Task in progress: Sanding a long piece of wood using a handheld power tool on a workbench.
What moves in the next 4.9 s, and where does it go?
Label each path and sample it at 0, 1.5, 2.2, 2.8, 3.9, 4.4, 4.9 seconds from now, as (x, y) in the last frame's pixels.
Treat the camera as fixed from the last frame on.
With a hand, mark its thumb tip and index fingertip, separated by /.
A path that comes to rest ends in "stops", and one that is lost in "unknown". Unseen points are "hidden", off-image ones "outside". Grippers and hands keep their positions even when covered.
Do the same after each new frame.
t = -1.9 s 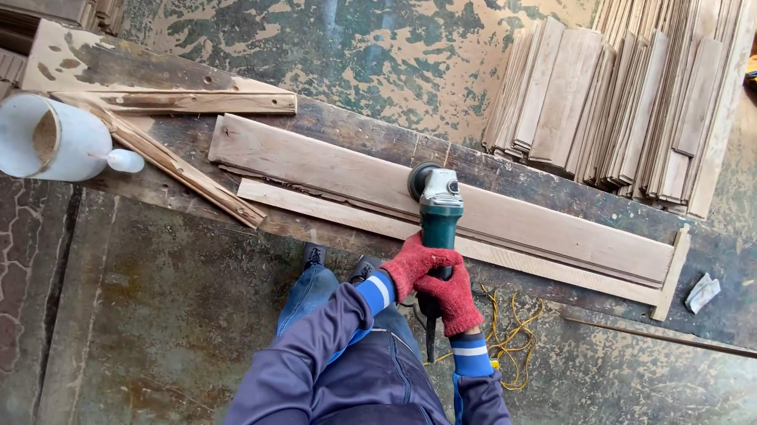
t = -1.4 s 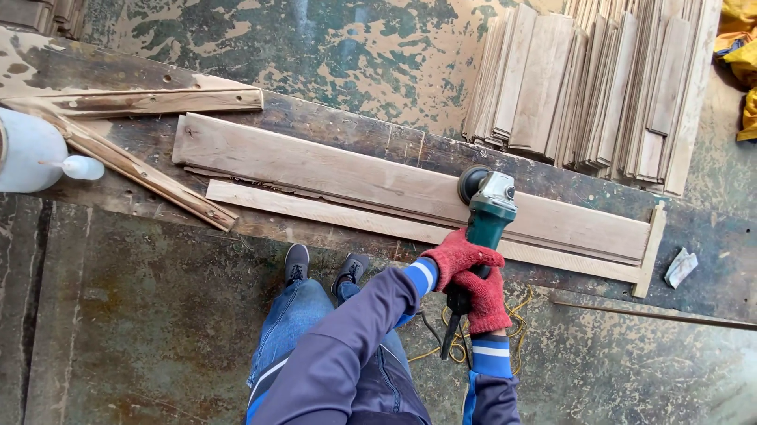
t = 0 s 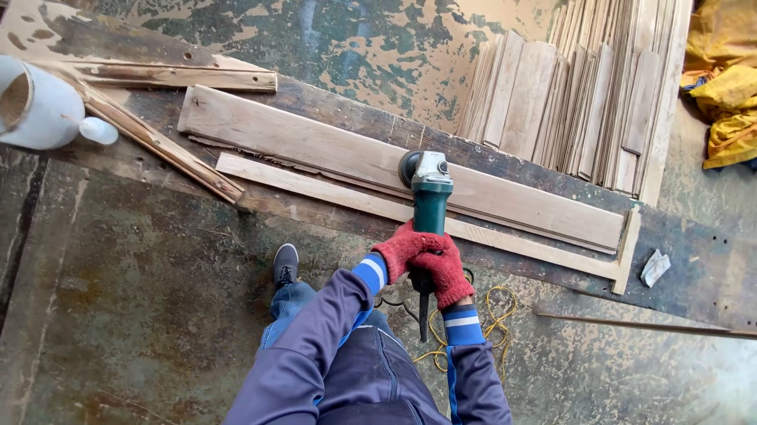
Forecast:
teal angle grinder with sanding disc: (429, 209) (467, 230) (448, 228) (428, 231) (391, 223) (441, 227) (438, 223)
left hand: (461, 247)/(438, 224) (486, 274)/(467, 247) (451, 230)/(449, 250) (437, 234)/(435, 249) (417, 263)/(399, 245) (460, 256)/(440, 242) (462, 266)/(444, 242)
right hand: (413, 256)/(420, 244) (434, 277)/(446, 263) (418, 281)/(430, 264) (406, 283)/(420, 266) (373, 281)/(391, 261) (418, 276)/(433, 261) (409, 275)/(421, 259)

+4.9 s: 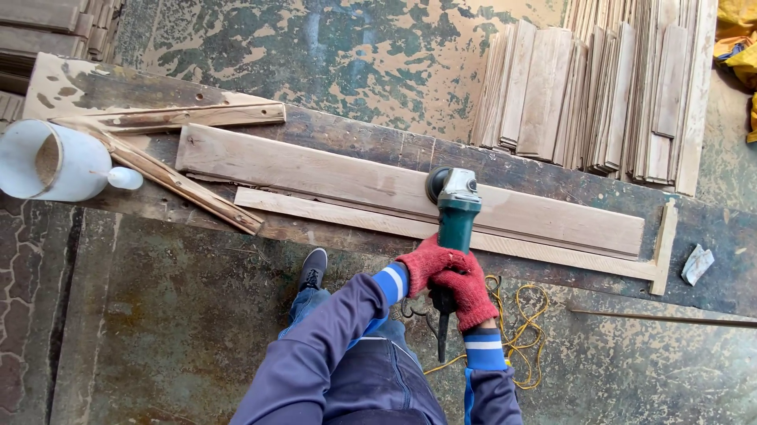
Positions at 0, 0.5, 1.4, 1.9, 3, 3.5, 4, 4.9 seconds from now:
teal angle grinder with sanding disc: (455, 224) (349, 207) (470, 234) (310, 203) (421, 238) (293, 225) (308, 225) (341, 222)
left hand: (483, 267)/(463, 241) (380, 247)/(367, 227) (488, 280)/(473, 253) (339, 238)/(333, 219) (435, 284)/(427, 259) (306, 270)/(318, 249) (328, 265)/(329, 243) (241, 171)/(236, 146)
right hand: (428, 281)/(440, 263) (332, 267)/(350, 245) (434, 290)/(444, 271) (285, 273)/(301, 252) (388, 303)/(395, 283) (266, 291)/(285, 269) (279, 286)/(301, 267) (300, 267)/(332, 258)

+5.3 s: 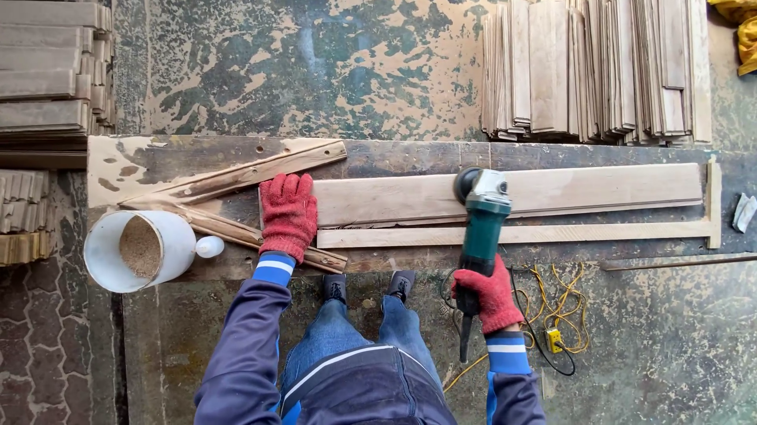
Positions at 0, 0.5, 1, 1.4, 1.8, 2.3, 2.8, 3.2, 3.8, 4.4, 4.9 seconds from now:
teal angle grinder with sanding disc: (483, 228) (390, 234) (499, 220) (427, 230) (421, 229) (537, 210) (406, 223) (416, 217) (540, 271) (567, 265) (521, 258)
long wide wooden plank: (485, 194) (485, 194) (485, 194) (485, 194) (485, 194) (485, 194) (485, 194) (485, 194) (449, 189) (471, 179) (494, 194)
left hand: (314, 200)/(310, 176) (313, 197)/(309, 174) (314, 196)/(310, 171) (316, 193)/(313, 168) (319, 188)/(316, 165) (318, 188)/(315, 163) (318, 180)/(314, 155) (316, 180)/(309, 157) (456, 170)/(451, 160) (440, 169)/(435, 139) (278, 212)/(270, 215)
right hand: (453, 272)/(473, 260) (375, 291)/(396, 260) (467, 266)/(486, 256) (406, 284)/(426, 262) (404, 282)/(424, 258) (502, 254)/(519, 245) (392, 279)/(409, 246) (402, 270)/(419, 244) (516, 319)/(520, 290) (544, 314)/(537, 292) (511, 315)/(500, 291)

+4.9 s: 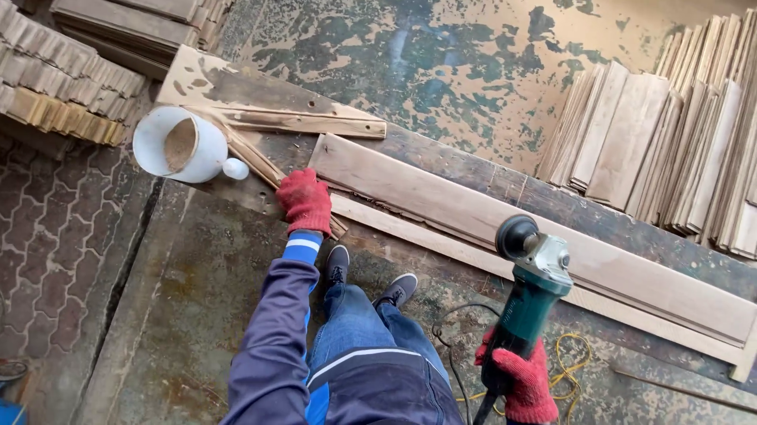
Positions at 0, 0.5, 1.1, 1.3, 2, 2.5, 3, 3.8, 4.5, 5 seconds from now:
teal angle grinder with sanding disc: (528, 306) (484, 272) (501, 270) (513, 276) (418, 250) (503, 271) (513, 276) (452, 253) (481, 256) (445, 244)
left hand: (318, 183)/(310, 182) (501, 313)/(491, 284) (531, 309)/(508, 280) (537, 317)/(511, 284) (437, 266)/(430, 259) (529, 305)/(504, 279) (530, 310)/(517, 289) (474, 280)/(457, 261) (500, 277)/(484, 265) (467, 269)/(449, 255)
right hand: (497, 357)/(496, 332) (455, 327)/(465, 314) (469, 323)/(485, 314) (477, 327)/(494, 315) (392, 305)/(410, 282) (479, 323)/(496, 310) (494, 330)/(496, 315) (430, 309)/(445, 284) (457, 310)/(473, 291) (428, 306)/(439, 278)

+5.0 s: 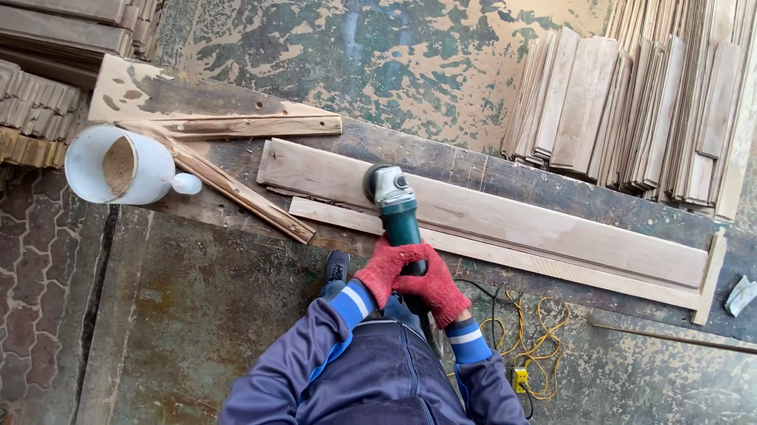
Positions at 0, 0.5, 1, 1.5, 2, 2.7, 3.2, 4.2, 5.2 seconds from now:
teal angle grinder with sanding disc: (401, 224) (527, 255) (533, 260) (445, 248) (354, 224) (495, 261) (422, 230) (547, 395) outside
long wide wooden plank: (480, 215) (480, 215) (480, 215) (480, 215) (480, 215) (480, 215) (480, 215) (445, 220) (647, 165)
left hand: (426, 247)/(410, 236) (550, 282)/(522, 262) (553, 298)/(527, 269) (455, 252)/(449, 257) (382, 247)/(368, 232) (515, 284)/(498, 270) (444, 255)/(427, 240) (422, 238)/(432, 193) (609, 164)/(616, 143)
right hand: (384, 288)/(396, 259) (498, 302)/(509, 291) (503, 306)/(514, 293) (421, 300)/(436, 285) (338, 286)/(353, 254) (462, 314)/(478, 297) (401, 289)/(414, 264) (508, 409)/(525, 373) outside/(534, 403)

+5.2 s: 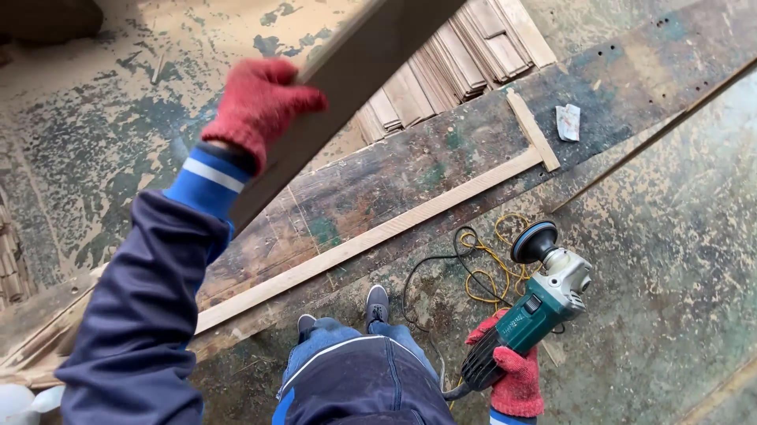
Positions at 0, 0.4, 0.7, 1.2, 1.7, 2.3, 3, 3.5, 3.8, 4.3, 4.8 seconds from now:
teal angle grinder with sanding disc: (529, 321) (524, 310) (528, 299) (516, 274) (496, 283) (506, 289) (460, 268) (305, 329) (308, 326) (341, 310) (297, 302)
long wide wooden plank: (325, 89) (300, 56) (266, 135) (365, 207) (308, 194) (313, 197) (323, 220) stops
left hand: (320, 105)/(314, 85) outside/(235, 7) (282, 145)/(268, 150) (368, 199)/(372, 214) (319, 199)/(336, 211) (326, 188)/(307, 175) (185, 300)/(162, 297) (172, 311)/(159, 314) (238, 306)/(233, 302) (259, 264)/(258, 268) outside/(184, 421)
right hand: (499, 357)/(502, 314) (497, 348)/(498, 304) (498, 341)/(500, 295) (454, 314)/(440, 274) (470, 334)/(471, 282) (483, 334)/(482, 290) (451, 320)/(441, 280) (299, 374)/(303, 333) (301, 369)/(305, 331) (332, 356)/(334, 316) (299, 344)/(300, 319)

